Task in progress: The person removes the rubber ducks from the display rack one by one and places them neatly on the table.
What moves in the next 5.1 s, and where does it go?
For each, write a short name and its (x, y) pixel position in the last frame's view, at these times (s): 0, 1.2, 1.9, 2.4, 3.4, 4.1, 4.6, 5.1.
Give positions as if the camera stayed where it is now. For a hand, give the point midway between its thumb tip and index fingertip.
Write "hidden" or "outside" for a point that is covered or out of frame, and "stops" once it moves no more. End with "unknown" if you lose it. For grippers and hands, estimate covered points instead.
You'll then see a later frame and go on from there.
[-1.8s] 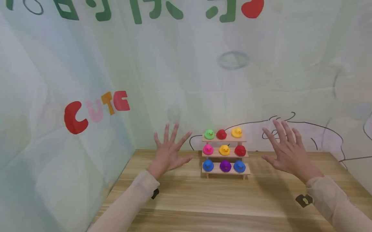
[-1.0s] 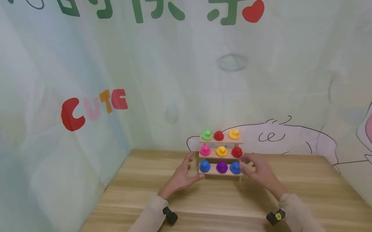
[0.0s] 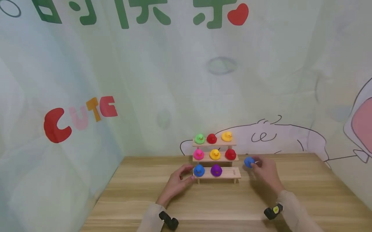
blue rubber duck: (249, 162) (242, 156) stops
purple rubber duck: (216, 171) (216, 171) (219, 168) (243, 151) (255, 155) stops
blue rubber duck: (199, 171) (199, 171) (199, 171) (199, 171) (199, 171) (199, 171) (199, 170) (207, 166)
right hand: (242, 161) (219, 164) (212, 167) (238, 151) (249, 154) (220, 149) (190, 168) (199, 164)

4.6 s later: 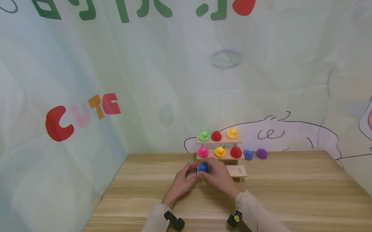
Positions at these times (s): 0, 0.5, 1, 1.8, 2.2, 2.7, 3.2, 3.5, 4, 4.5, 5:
blue rubber duck: (203, 168) (211, 165) (236, 144) (273, 151) (274, 152) (276, 152) stops
red rubber duck: (236, 152) (236, 152) (236, 152) (236, 152) (236, 152) (236, 152) (236, 152) (236, 152) (241, 151) (256, 158) (254, 165)
right hand: (194, 166) (203, 163) (230, 143) (266, 151) (267, 150) (268, 149) (245, 141) (232, 149) (234, 150) (247, 159) (248, 166)

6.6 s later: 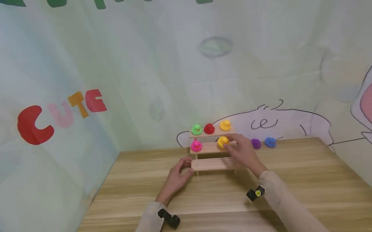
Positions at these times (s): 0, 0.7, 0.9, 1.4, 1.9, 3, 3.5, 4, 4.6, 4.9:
yellow rubber duck: (223, 142) (255, 142) (260, 147) (261, 154) (261, 155) hidden (262, 156) stops
pink rubber duck: (196, 146) (196, 146) (196, 146) (196, 146) (196, 146) (196, 146) (196, 146) (197, 146) (209, 146) (215, 146)
right hand: (217, 140) (248, 140) (253, 144) (256, 152) (255, 154) (223, 138) (191, 144) (188, 143) (200, 144) (206, 143)

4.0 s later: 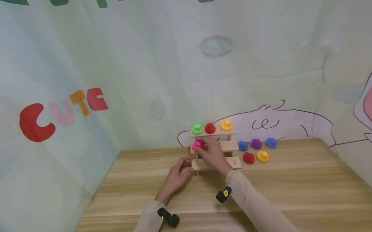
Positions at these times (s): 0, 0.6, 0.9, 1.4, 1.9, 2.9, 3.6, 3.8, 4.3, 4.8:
pink rubber duck: (198, 146) (209, 146) (215, 145) (232, 144) (249, 138) (276, 152) stops
right hand: (188, 143) (201, 144) (207, 143) (223, 140) (241, 136) (267, 148) (269, 149) (262, 140) (231, 126) (218, 122)

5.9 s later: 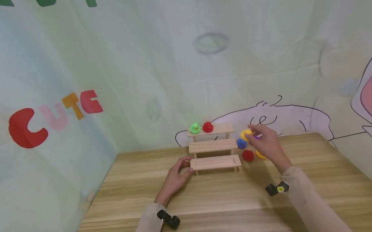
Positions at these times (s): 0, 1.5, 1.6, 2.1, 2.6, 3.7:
yellow rubber duck: (246, 135) (255, 173) stops
red rubber duck: (208, 127) (208, 127) (208, 127) (208, 127) (208, 127) (216, 126)
right hand: (239, 130) (233, 149) (228, 142) (208, 128) (200, 125) (208, 125)

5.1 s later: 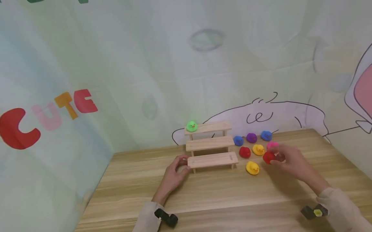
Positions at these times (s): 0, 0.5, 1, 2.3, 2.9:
green rubber duck: (191, 126) (191, 126) (191, 126) (192, 126) (206, 122)

